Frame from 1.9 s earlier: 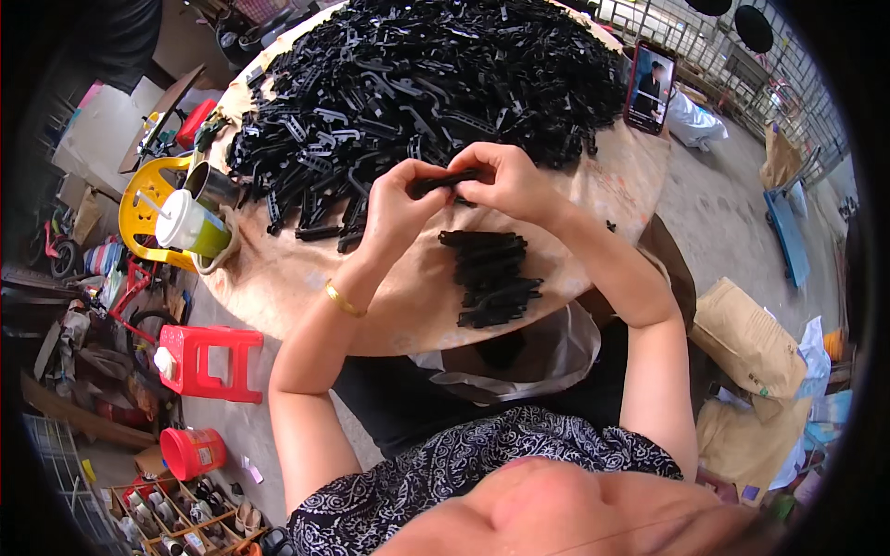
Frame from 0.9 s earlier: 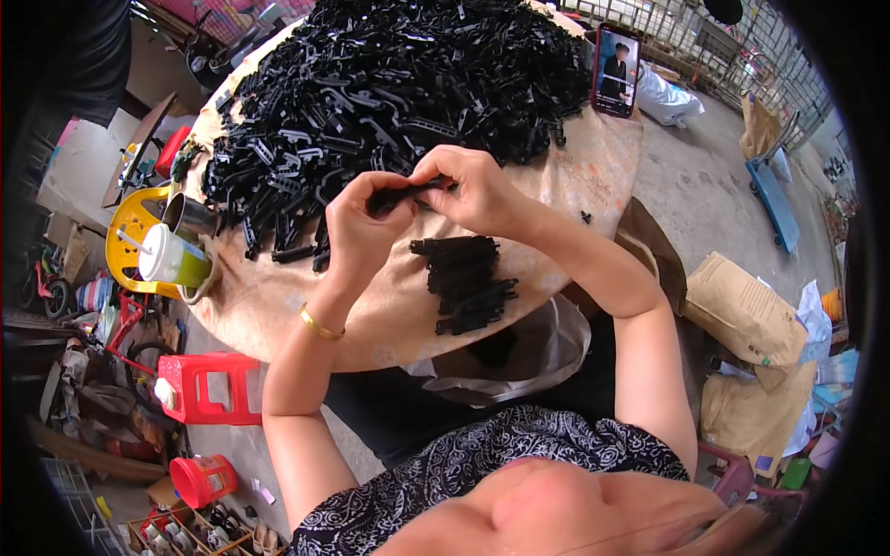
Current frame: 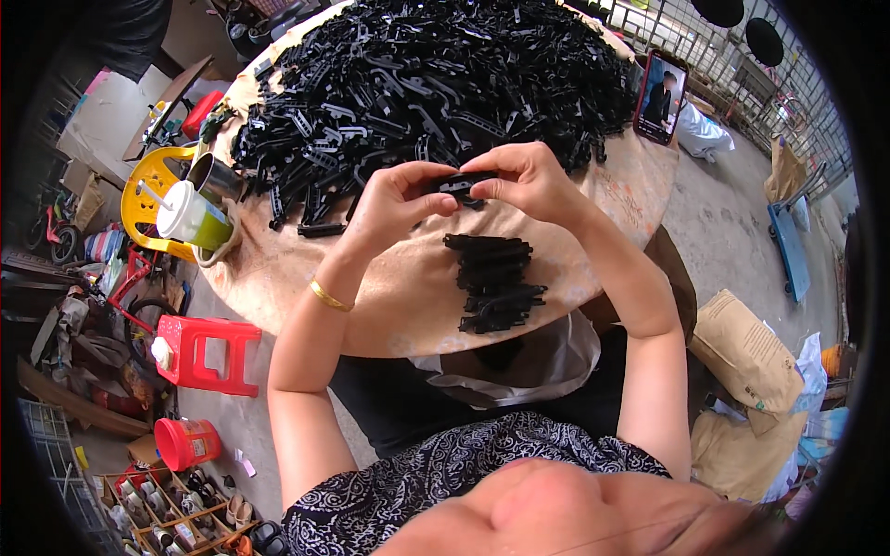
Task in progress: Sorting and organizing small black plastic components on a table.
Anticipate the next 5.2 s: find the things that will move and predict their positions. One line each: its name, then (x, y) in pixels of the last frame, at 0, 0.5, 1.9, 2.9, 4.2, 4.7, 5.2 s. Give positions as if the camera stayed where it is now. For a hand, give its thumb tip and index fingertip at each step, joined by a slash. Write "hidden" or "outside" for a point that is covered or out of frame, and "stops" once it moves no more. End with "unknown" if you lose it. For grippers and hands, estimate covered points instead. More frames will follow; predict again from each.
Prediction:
black plastic clip: (460, 182) (459, 180) (483, 219) (483, 219) (483, 219) (483, 219) hidden
black plastic clip: hidden hidden (444, 178) (457, 184) (490, 248) (500, 256) (500, 256)
left hand: (450, 197)/(453, 174) (452, 194)/(454, 173) (443, 193)/(448, 169) (454, 199)/(454, 175) (497, 259)/(500, 235) (463, 141)/(472, 116) (412, 135)/(415, 131)
right hand: (478, 189)/(464, 171) (477, 184)/(466, 162) (477, 183)/(462, 173) (470, 200)/(469, 176) (532, 134)/(520, 125) (509, 171)/(497, 157) (484, 207)/(471, 198)

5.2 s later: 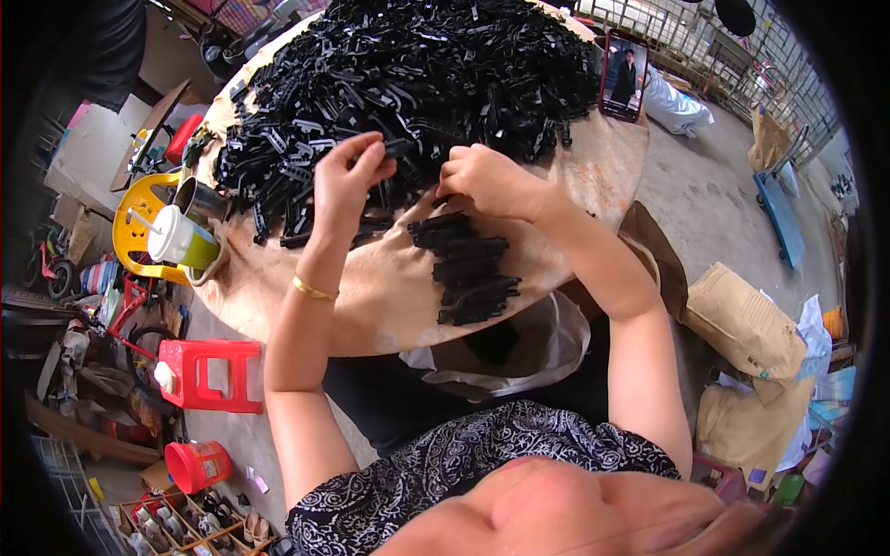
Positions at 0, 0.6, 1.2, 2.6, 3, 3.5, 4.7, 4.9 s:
black plastic clip: (388, 150) (416, 168) (431, 170) (475, 255) stops
black plastic clip: hidden hidden hidden hidden (390, 173) (413, 175) (429, 176) (430, 177)
left hand: (377, 142)/(381, 138) (407, 165)/(417, 155) (424, 183)/(420, 157) (405, 138)/(406, 130) (385, 159)/(396, 165) (420, 177)/(420, 165) (421, 190)/(418, 170) (420, 191)/(416, 167)
right hand: (456, 203)/(442, 196) (433, 176)/(432, 161) (442, 187)/(435, 157) (466, 145)/(458, 138) (469, 129)/(469, 126) (434, 170)/(431, 165) (439, 194)/(430, 166) (439, 191)/(432, 166)

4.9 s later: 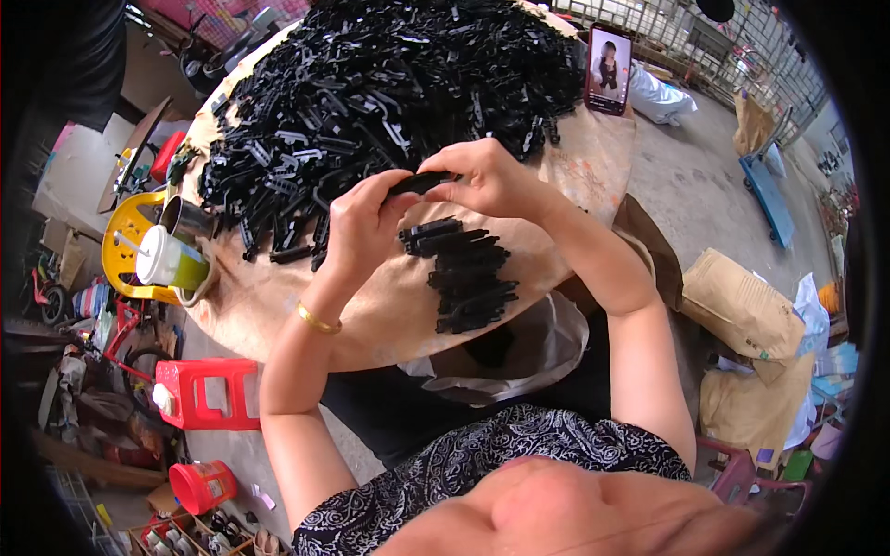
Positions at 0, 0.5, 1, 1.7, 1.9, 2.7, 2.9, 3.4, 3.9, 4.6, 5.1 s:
black plastic clip: (421, 182) (417, 183) (488, 290) (488, 290) (488, 290) hidden hidden hidden hidden hidden hidden
black plastic clip: hidden hidden hidden (381, 159) (397, 176) (404, 174) (411, 175) (421, 178) (412, 187) (447, 227) (447, 227)
left hand: (412, 197)/(406, 173) (416, 196)/(415, 172) (428, 213)/(435, 192) (380, 174)/(373, 155) (396, 185)/(397, 164) (407, 179)/(400, 154) (405, 187)/(399, 153) (411, 193)/(405, 173) (418, 203)/(415, 181) (378, 194)/(383, 170) (413, 190)/(403, 165)
right hand: (432, 196)/(423, 171) (436, 195)/(429, 171) (463, 170)/(448, 161) (440, 151)/(430, 126) (425, 176)/(419, 162) (426, 183)/(421, 161) (425, 193)/(418, 163) (431, 193)/(422, 166) (434, 183)/(424, 167) (439, 170)/(428, 157) (427, 183)/(419, 170)

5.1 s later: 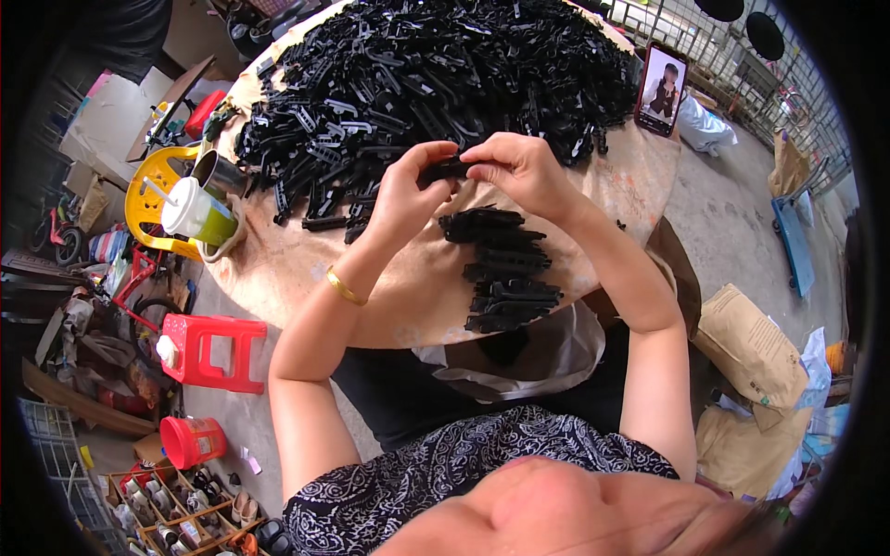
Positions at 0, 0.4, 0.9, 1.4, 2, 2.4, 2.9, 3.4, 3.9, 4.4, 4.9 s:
black plastic clip: (445, 170) (458, 169) (467, 171) (482, 231) (504, 241) (504, 241) hidden hidden hidden hidden hidden
black plastic clip: hidden hidden hidden hidden hidden (397, 137) (420, 156) (449, 167) (456, 162) (466, 168) (486, 216)
left hand: (458, 176)/(451, 151) (455, 178)/(454, 146) (453, 185)/(456, 160) (484, 253)/(491, 221) (439, 191)/(437, 175) (413, 141)/(395, 129) (403, 141)/(410, 135) (413, 142)/(439, 154) (444, 169)/(445, 145) (451, 180)/(449, 155) (481, 236)/(475, 205)
right hand: (473, 171)/(467, 157) (470, 176)/(468, 145) (476, 189)/(473, 167) (503, 143)/(498, 134) (498, 159)/(493, 152) (466, 183)/(466, 170) (480, 173)/(479, 166) (485, 168)/(482, 157) (464, 188)/(458, 144) (474, 185)/(466, 155) (515, 120)/(507, 114)

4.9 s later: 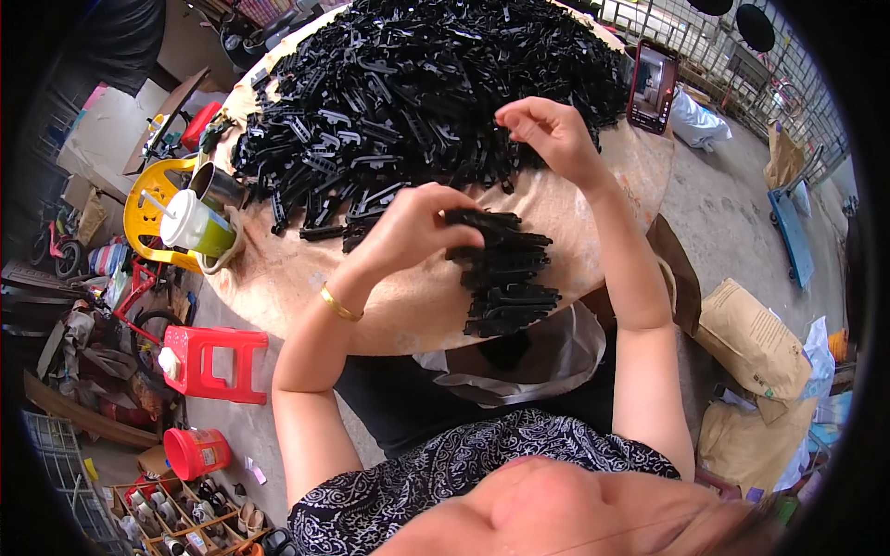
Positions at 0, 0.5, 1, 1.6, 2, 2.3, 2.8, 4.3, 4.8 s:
black plastic clip: hidden (470, 167) (471, 165) (463, 171) (449, 178) (487, 237) (475, 222) hidden hidden
left hand: (475, 241)/(468, 211) (450, 190)/(446, 149) (431, 162)/(444, 152) (443, 180)/(442, 158) (446, 194)/(444, 168) (492, 254)/(494, 218) (438, 178)/(445, 150) (448, 182)/(447, 151) (448, 181)/(449, 160)
right hand: (505, 124)/(497, 118) (494, 169)/(488, 142) (465, 171)/(462, 155) (468, 190)/(461, 159) (468, 190)/(461, 160) (503, 135)/(515, 110) (498, 142)/(492, 128) (466, 193)/(461, 150) (471, 183)/(464, 158)

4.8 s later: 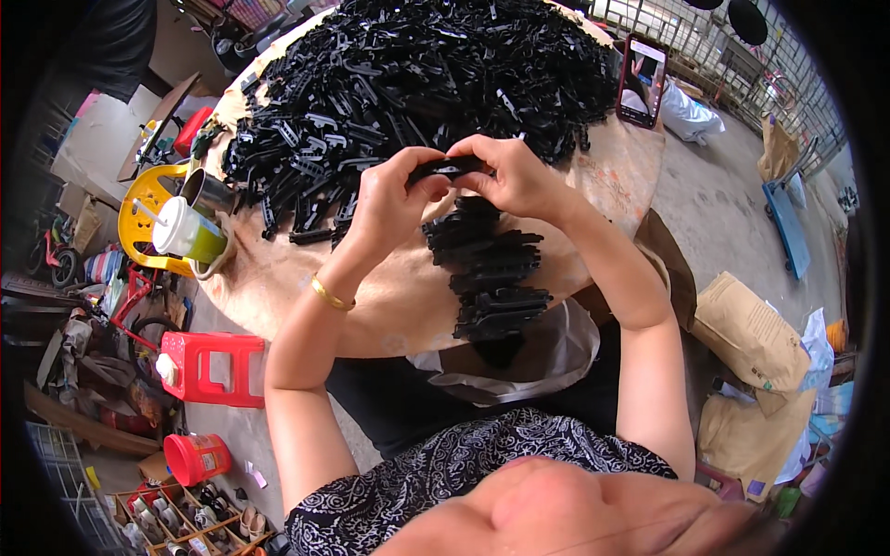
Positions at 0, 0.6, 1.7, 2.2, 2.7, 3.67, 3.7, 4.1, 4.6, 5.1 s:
black plastic clip: (449, 168) (485, 204) stops
black plastic clip: hidden hidden (443, 164) (438, 155) (456, 157) (446, 174) (448, 174) (473, 235) (475, 247) (475, 247)
black plastic clip: hidden hidden hidden hidden hidden hidden hidden hidden (450, 142) (431, 136)
left hand: (437, 181)/(437, 160) (464, 196)/(461, 188) (425, 159)/(425, 147) (431, 174)/(429, 146) (441, 174)/(434, 140) (437, 190)/(441, 163) (439, 190)/(443, 165) (481, 248)/(485, 226) (449, 153)/(447, 133) (414, 143)/(424, 132)
right hand: (459, 183)/(452, 158) (485, 144)/(485, 126) (453, 171)/(438, 153) (456, 167)/(455, 148) (451, 171)/(450, 132) (457, 188)/(456, 168) (456, 188)/(456, 168) (498, 134)/(500, 118) (471, 142)/(463, 138) (459, 140)/(456, 135)

